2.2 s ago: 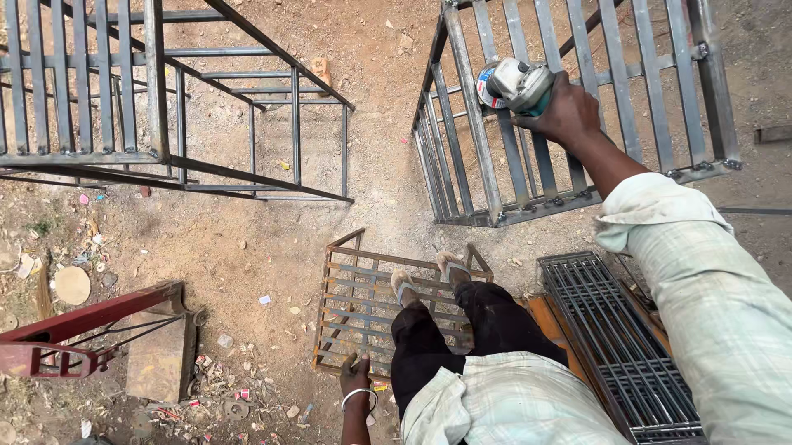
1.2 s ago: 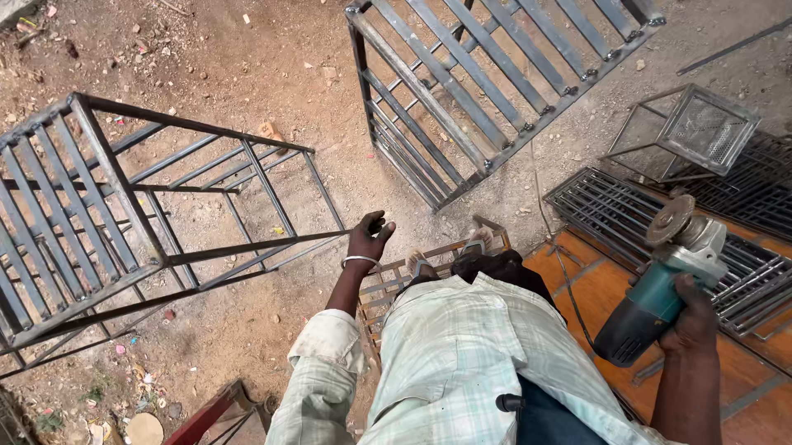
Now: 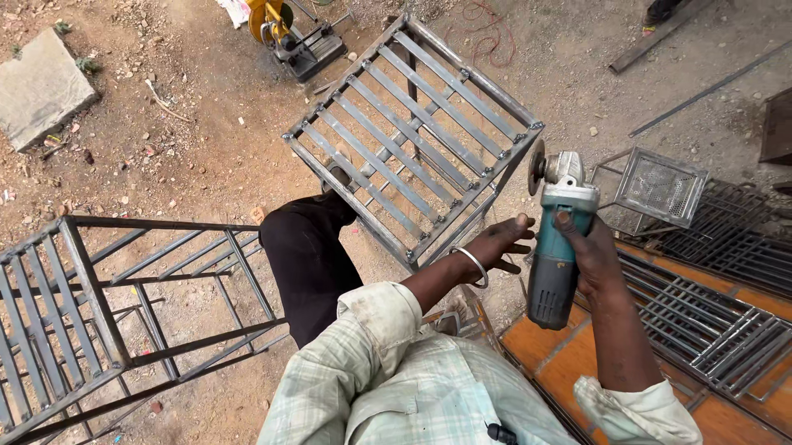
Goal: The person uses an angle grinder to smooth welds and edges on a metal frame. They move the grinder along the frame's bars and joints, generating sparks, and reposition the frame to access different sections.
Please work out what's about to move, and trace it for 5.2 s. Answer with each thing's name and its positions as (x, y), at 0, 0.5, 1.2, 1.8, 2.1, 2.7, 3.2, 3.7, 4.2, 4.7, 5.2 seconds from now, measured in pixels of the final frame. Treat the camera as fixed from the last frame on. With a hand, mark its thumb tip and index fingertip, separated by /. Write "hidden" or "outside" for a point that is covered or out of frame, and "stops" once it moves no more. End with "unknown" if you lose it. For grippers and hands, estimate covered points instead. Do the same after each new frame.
teal angle grinder: (559, 235) (513, 190) (486, 80) (476, 73) (466, 66) (482, 63) (479, 62) (486, 65) (480, 61) (486, 68) (475, 75)
left hand: (523, 219)/(532, 223) (495, 176)/(517, 175) (467, 76)/(497, 77) (461, 75)/(487, 72) (452, 71)/(479, 66) (463, 62)/(484, 58) (460, 64)/(484, 62) (468, 69)/(493, 68) (462, 62)/(487, 61) (469, 73)/(493, 71) (455, 79)/(477, 74)
right hand: (563, 216)/(558, 214) (495, 216)/(531, 165) (475, 121)/(508, 73) (467, 101)/(497, 64) (463, 100)/(483, 52) (471, 92)/(498, 48) (475, 97)/(500, 52) (481, 102)/(509, 60) (477, 97)/(503, 49) (477, 104)/(503, 55) (471, 107)/(492, 61)

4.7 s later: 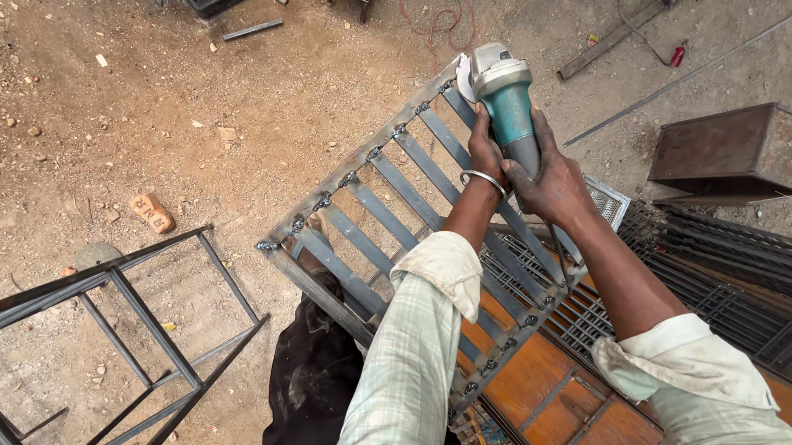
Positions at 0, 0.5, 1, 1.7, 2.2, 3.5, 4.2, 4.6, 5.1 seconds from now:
teal angle grinder: (507, 109) (496, 120) (496, 112) (486, 94) (498, 94) (462, 113) (461, 107) (467, 113) (485, 108)
left hand: (477, 105)/(502, 101) (461, 115)/(486, 107) (461, 110)/(491, 101) (452, 90)/(481, 80) (457, 85)/(489, 77) (432, 113)/(464, 96) (432, 104)/(467, 93) (432, 101)/(463, 89) (448, 102)/(477, 93)
right hand: (506, 168)/(542, 104) (502, 177)/(528, 110) (508, 172)/(533, 106) (497, 149)/(520, 72) (504, 139)/(523, 68) (482, 177)/(500, 99) (479, 163)/(494, 88) (474, 163)/(490, 88) (500, 154)/(521, 89)

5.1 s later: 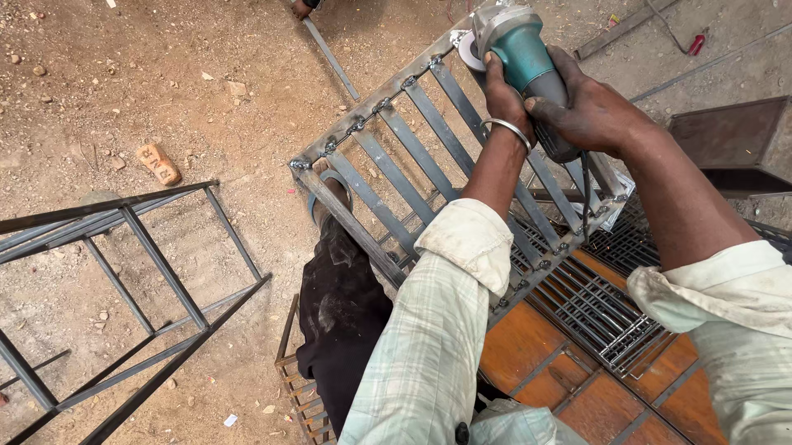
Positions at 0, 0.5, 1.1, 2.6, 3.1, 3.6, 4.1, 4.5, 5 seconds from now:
teal angle grinder: (525, 68) (510, 69) (481, 80) (496, 74) (501, 75) (466, 89) (455, 103) (450, 107) (456, 102)
left hand: (488, 60)/(515, 56) (469, 61)/(497, 52) (450, 79)/(483, 67) (453, 65)/(481, 52) (461, 68)/(492, 55) (433, 91)/(464, 75) (415, 104)/(447, 85) (414, 108)/(441, 87) (420, 103)/(446, 83)
right hand: (537, 110)/(564, 49) (522, 121)/(543, 46) (497, 142)/(518, 66) (503, 126)/(528, 51) (516, 124)/(530, 47) (494, 149)/(505, 72) (477, 168)/(489, 83) (475, 173)/(483, 88) (479, 167)/(488, 84)

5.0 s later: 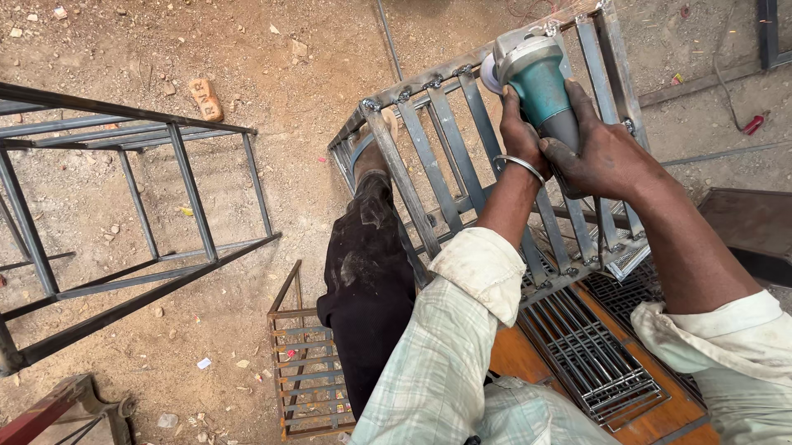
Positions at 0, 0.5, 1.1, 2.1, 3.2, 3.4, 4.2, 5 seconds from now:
teal angle grinder: (541, 91) (537, 85) (511, 88) (497, 93) (515, 95) (520, 89) (531, 91) (501, 106)
left hand: (504, 87)/(529, 78) (509, 89)/(539, 86) (482, 91)/(512, 81) (468, 91)/(501, 80) (482, 93)/(514, 81) (483, 89)/(512, 78) (492, 84)/(526, 76) (466, 101)/(495, 89)
right hand: (551, 148)/(579, 78) (552, 148)/(584, 84) (530, 150)/(556, 82) (519, 152)/(542, 83) (529, 155)/(555, 80) (537, 149)/(562, 77) (543, 151)/(571, 79) (513, 154)/(536, 93)

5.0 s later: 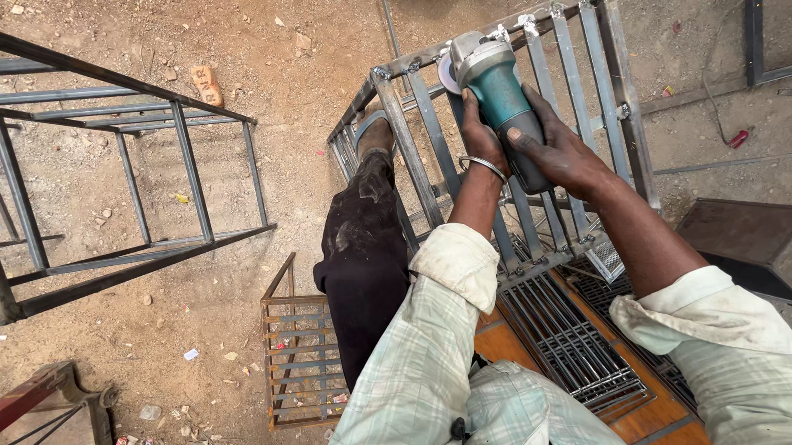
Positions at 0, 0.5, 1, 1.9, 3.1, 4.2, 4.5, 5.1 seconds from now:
teal angle grinder: (497, 96) (478, 94) (478, 90) (445, 104) (462, 105) (436, 114) (426, 119) (419, 112)
left hand: (465, 92)/(492, 84) (442, 93)/(468, 81) (443, 88)/(472, 77) (412, 102)/(437, 87) (427, 105)/(453, 91) (402, 119)/(426, 101) (396, 124)/(422, 105) (391, 114)/(418, 97)
right hand: (507, 137)/(530, 83) (487, 132)/(507, 75) (487, 132)/(513, 76) (452, 148)/(471, 84) (470, 154)/(495, 96) (449, 164)/(463, 98) (442, 168)/(451, 101) (435, 162)/(446, 94)

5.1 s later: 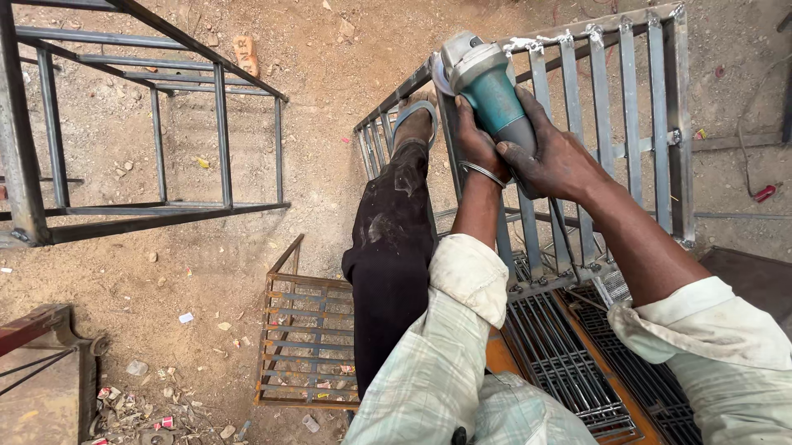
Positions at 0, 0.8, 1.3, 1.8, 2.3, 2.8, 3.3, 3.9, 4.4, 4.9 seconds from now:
teal angle grinder: (490, 99) (479, 98) (469, 101) (609, 236) (596, 403) (591, 409) (600, 402) (628, 399) (655, 348) (671, 341)
left hand: (459, 97)/(489, 85) (447, 101)/(474, 85) (437, 107)/(466, 91) (590, 210)/(604, 227) (602, 391)/(586, 389) (592, 407)/(587, 383) (573, 441)/(601, 376) (597, 435)/(628, 371) (573, 351)/(599, 336) (581, 348)/(606, 319)
right hand: (501, 150)/(525, 84) (493, 154)/(513, 82) (485, 156)/(505, 86) (594, 276)/(628, 249) (622, 404)/(601, 385) (612, 406)/(601, 391) (623, 399)/(609, 382) (649, 396)/(628, 373) (639, 331)/(686, 337) (651, 329)/(703, 331)

